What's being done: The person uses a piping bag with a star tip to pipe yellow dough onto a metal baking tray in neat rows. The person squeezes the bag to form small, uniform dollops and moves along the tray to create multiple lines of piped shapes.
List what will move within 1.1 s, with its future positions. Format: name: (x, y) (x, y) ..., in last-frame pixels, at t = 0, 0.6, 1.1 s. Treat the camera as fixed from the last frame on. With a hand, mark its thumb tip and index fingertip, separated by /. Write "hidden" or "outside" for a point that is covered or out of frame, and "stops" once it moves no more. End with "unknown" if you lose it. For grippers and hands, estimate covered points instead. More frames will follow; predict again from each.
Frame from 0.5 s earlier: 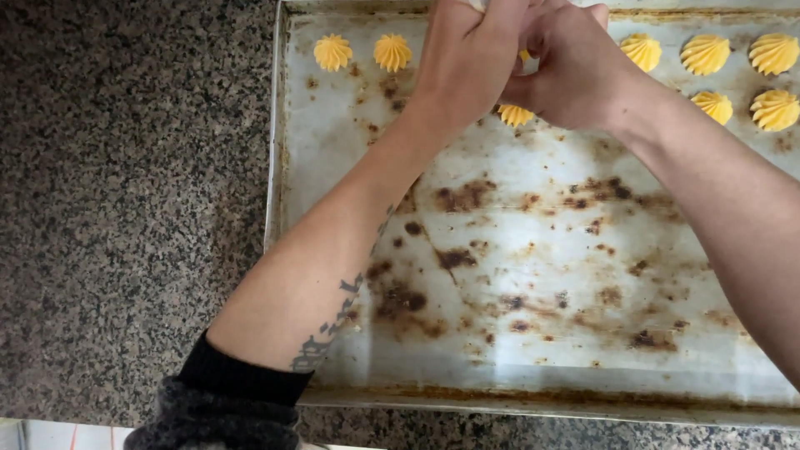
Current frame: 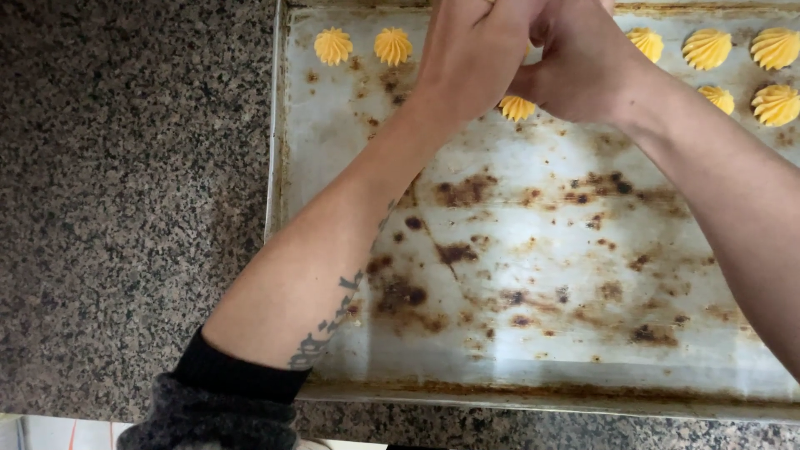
left hand: outside/(502, 8) outside/(499, 14) outside/(523, 29)
right hand: (489, 76)/(496, 79) (489, 70)/(508, 73) (499, 65)/(533, 66)

